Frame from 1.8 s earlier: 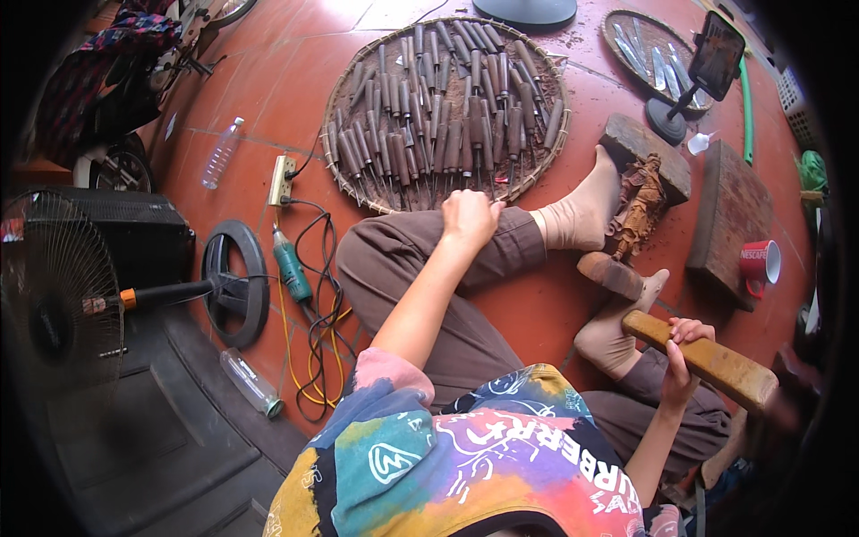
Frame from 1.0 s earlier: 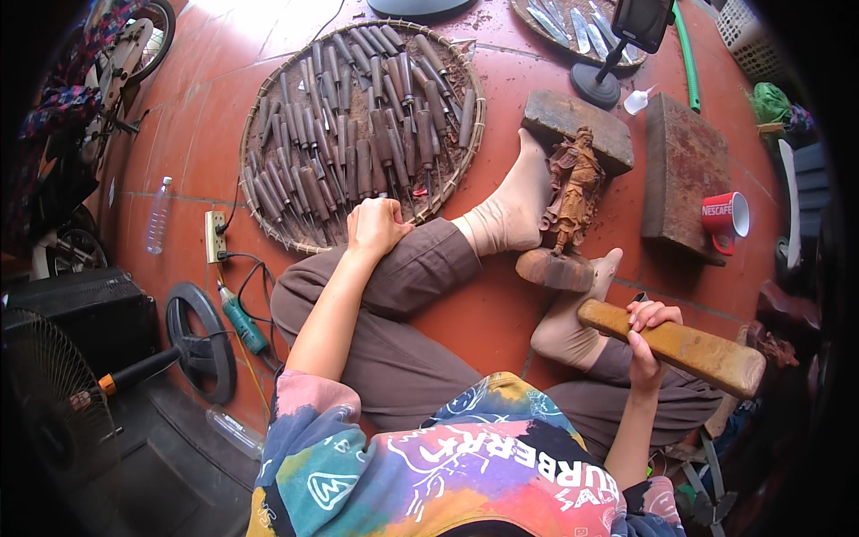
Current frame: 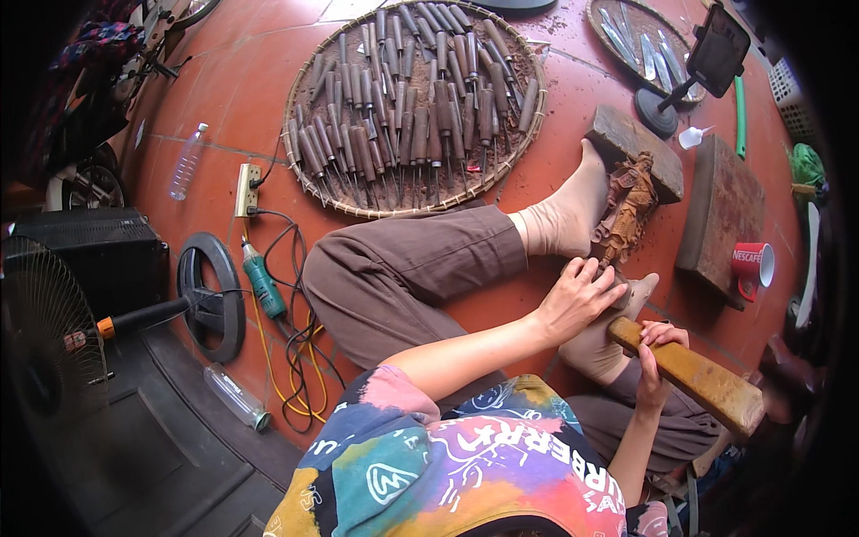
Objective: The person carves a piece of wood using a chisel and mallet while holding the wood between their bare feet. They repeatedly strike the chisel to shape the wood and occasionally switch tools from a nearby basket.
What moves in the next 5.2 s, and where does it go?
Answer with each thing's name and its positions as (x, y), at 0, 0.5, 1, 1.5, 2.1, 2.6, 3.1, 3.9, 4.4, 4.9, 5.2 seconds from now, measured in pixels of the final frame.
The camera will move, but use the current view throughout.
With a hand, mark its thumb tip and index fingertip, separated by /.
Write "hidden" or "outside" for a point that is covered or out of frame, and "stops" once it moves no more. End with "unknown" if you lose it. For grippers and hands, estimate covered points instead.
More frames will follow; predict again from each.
long wooden mallet: (689, 373) hidden (708, 455) (634, 427) (637, 421) (640, 410) (642, 407) (651, 403) (647, 406) (652, 405) (657, 414)
wood-handled chisel: hidden hidden hidden hidden hidden hidden hidden hidden hidden (274, 158) (295, 135)
left hand: (597, 305)/(623, 283) (605, 293)/(625, 277) (600, 295)/(619, 277) (600, 305)/(620, 281) (413, 165)/(405, 171) (427, 167)/(418, 169) (436, 173)/(427, 174) (446, 181)/(437, 182) (407, 167)/(399, 169) (310, 170)/(296, 176) (306, 146)/(308, 142)
right hand: (640, 348)/(659, 340) (742, 437)/(761, 430) unknown

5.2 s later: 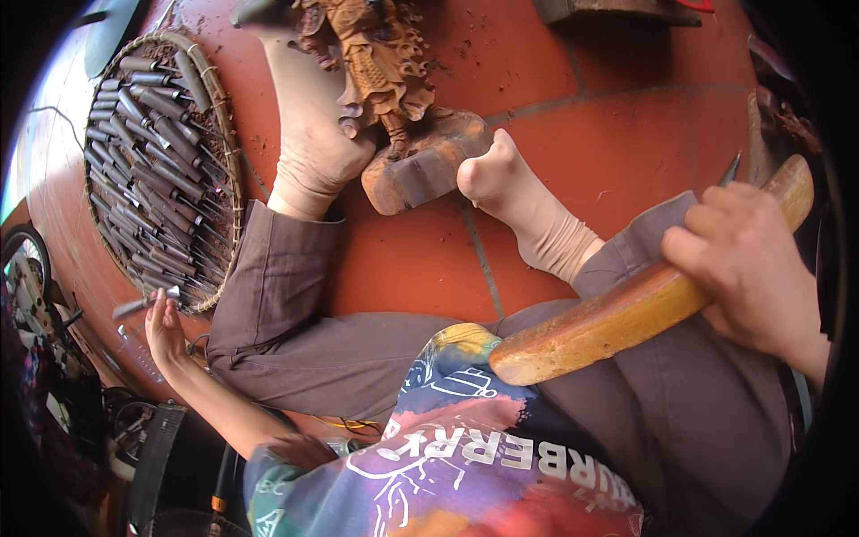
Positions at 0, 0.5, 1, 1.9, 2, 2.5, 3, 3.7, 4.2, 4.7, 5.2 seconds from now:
long wooden mallet: (660, 295) (620, 297) (454, 212) (50, 110) hidden (121, 73) (307, 31) (355, 39) (563, 287) (584, 352) (565, 361)
wood-handled chisel: (145, 303) (200, 155) (226, 108) (235, 105) (230, 116) (229, 112) (273, 135) (250, 192) (237, 235) (242, 204) (254, 202)
left hand: (157, 299)/(156, 291) (275, 147)/(272, 142) (298, 118)/(291, 109) (319, 121)/(312, 116) (318, 123)/(312, 117) (321, 126)/(309, 122) (320, 130)/(310, 129) (332, 133)/(327, 126) (296, 178)/(283, 178) (314, 152)/(299, 159) (318, 152)/(306, 154)
right hand: (689, 275)/(692, 261) (674, 265)/(686, 227) (465, 181)/(476, 184) (449, 165)/(454, 170) (446, 166)/(452, 169) (440, 167)/(448, 171) (436, 177)/(449, 183) (425, 162)/(437, 159) (599, 275)/(587, 236) (648, 327)/(633, 279) (640, 336)/(631, 286)

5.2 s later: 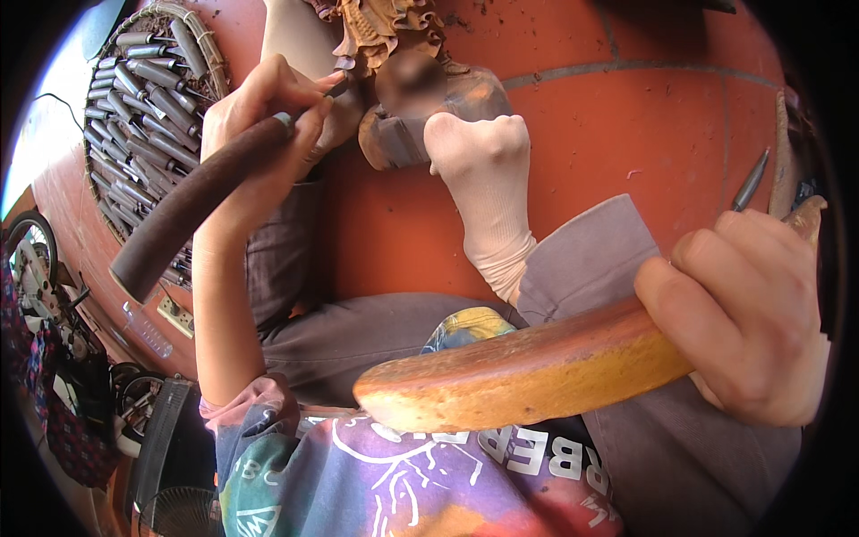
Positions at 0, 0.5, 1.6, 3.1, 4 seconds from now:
long wooden mallet: (591, 357) (472, 450) (574, 418) (641, 377) (668, 372)
wood-handled chisel: (244, 158) (274, 183) (321, 212) (336, 212) (339, 210)
left hand: (318, 103)/(303, 106) (329, 111)/(317, 107) (345, 118)/(334, 119) (343, 113)/(337, 119) (344, 116)/(340, 126)
right hand: (676, 336)/(674, 276) (614, 264)/(650, 259) (670, 291)/(688, 255) (712, 240)/(717, 242) (709, 239)/(701, 246)

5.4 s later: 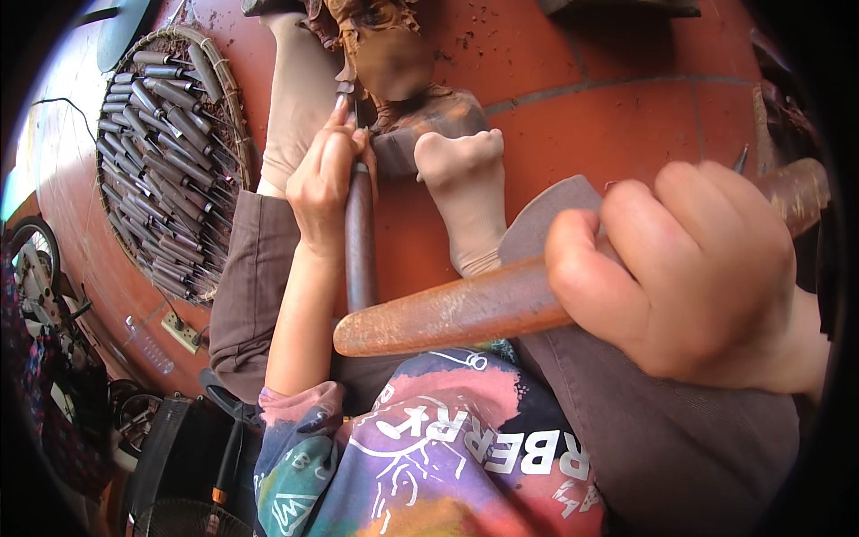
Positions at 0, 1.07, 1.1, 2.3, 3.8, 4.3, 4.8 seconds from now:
long wooden mallet: (564, 286) (585, 361) (573, 349) (570, 354) (569, 352) (594, 370) (577, 327)
wood-handled chisel: (360, 215) (314, 221) (317, 219) (295, 205) (328, 206) (332, 196) (292, 205)
left hand: (356, 135)/(351, 151) (338, 138)/(330, 139) (341, 136)/(333, 138) (336, 133)/(325, 133) (350, 128)/(340, 129) (354, 125)/(343, 129) (340, 129)/(326, 134)
right hand: (613, 269)/(592, 242) (642, 257)/(637, 220) (649, 251)/(645, 215) (650, 261)/(658, 223) (674, 221)/(678, 192) (681, 242)/(676, 197) (678, 238)/(661, 183)

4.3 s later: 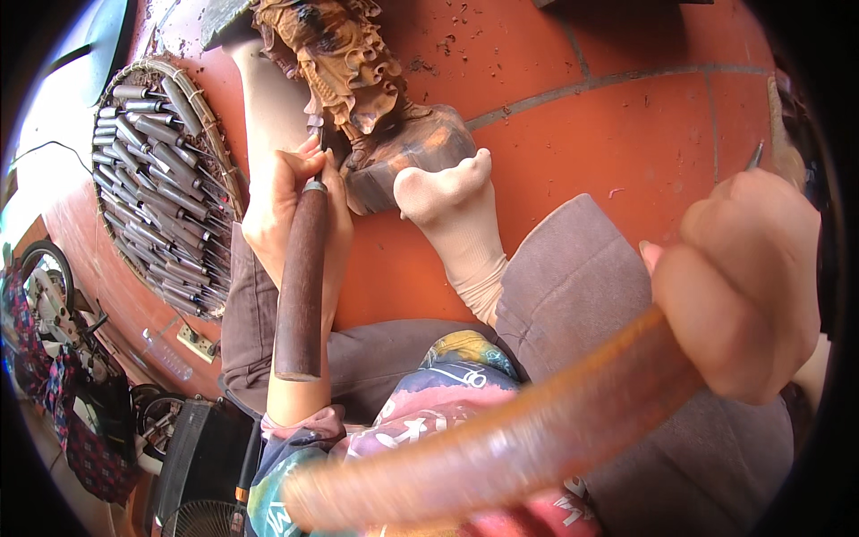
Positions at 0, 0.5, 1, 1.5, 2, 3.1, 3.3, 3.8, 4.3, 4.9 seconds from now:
long wooden mallet: (564, 427) (545, 393) (497, 348) (508, 404) (543, 321) (552, 322) (550, 332) (508, 369) (519, 366) outside
carved wooden statue: (352, 87) (352, 87) (352, 87) (352, 87) (352, 87) (352, 87) (352, 87) (326, 51) (345, 109) (345, 109)
wood-handled chisel: (307, 246) (270, 260) (243, 234) (199, 349) (169, 323) hidden hidden hidden hidden hidden
left hand: (319, 167)/(307, 174) (305, 173)/(291, 183) (295, 168)/(288, 172) (235, 281)/(228, 294) (186, 313)/(197, 325) (178, 289)/(180, 288) (191, 266)/(193, 263) (389, 207)/(374, 159) (286, 164)/(282, 140) (109, 177)/(116, 167)
right hand: (674, 286)/(671, 243) (670, 288)/(650, 245) (659, 311)/(648, 254) (616, 351)/(601, 311) (612, 332)/(598, 296) (618, 339)/(594, 317) (612, 348)/(588, 331) (546, 374)/(520, 373) (559, 371)/(540, 364) (624, 165)/(593, 82)

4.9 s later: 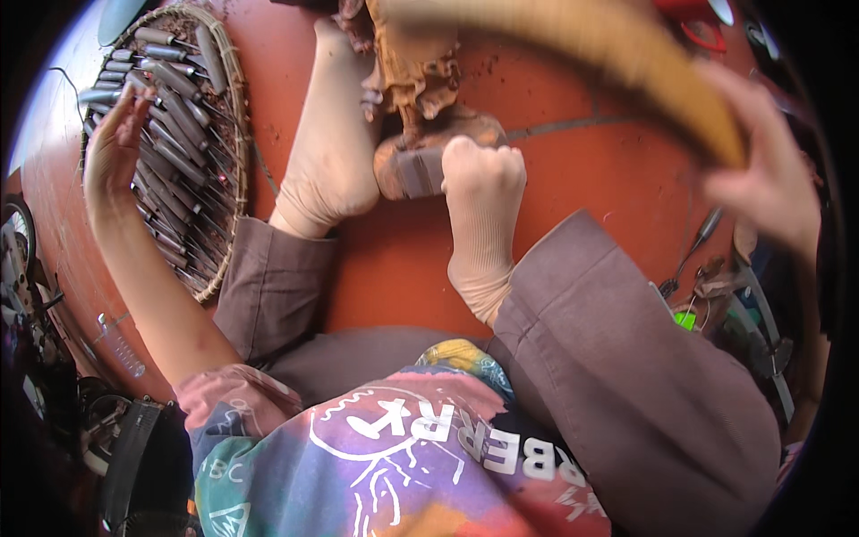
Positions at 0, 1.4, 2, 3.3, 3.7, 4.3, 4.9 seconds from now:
long wooden mallet: (604, 47) hidden hidden hidden hidden (181, 10) (125, 57)
wood-handled chisel: (114, 95) (281, 64) (286, 75) (273, 95) (286, 79) (288, 95) (278, 198)
left hand: (133, 94)/(143, 87) (361, 89)/(348, 80) (371, 90)/(359, 86) (359, 98)/(346, 92) (375, 90)/(358, 86) (380, 95)/(367, 98) (361, 136)/(348, 138)
right hand: (658, 191)/(648, 127) (438, 156)/(452, 153) (436, 151)/(445, 148) (441, 151)/(443, 147) stops

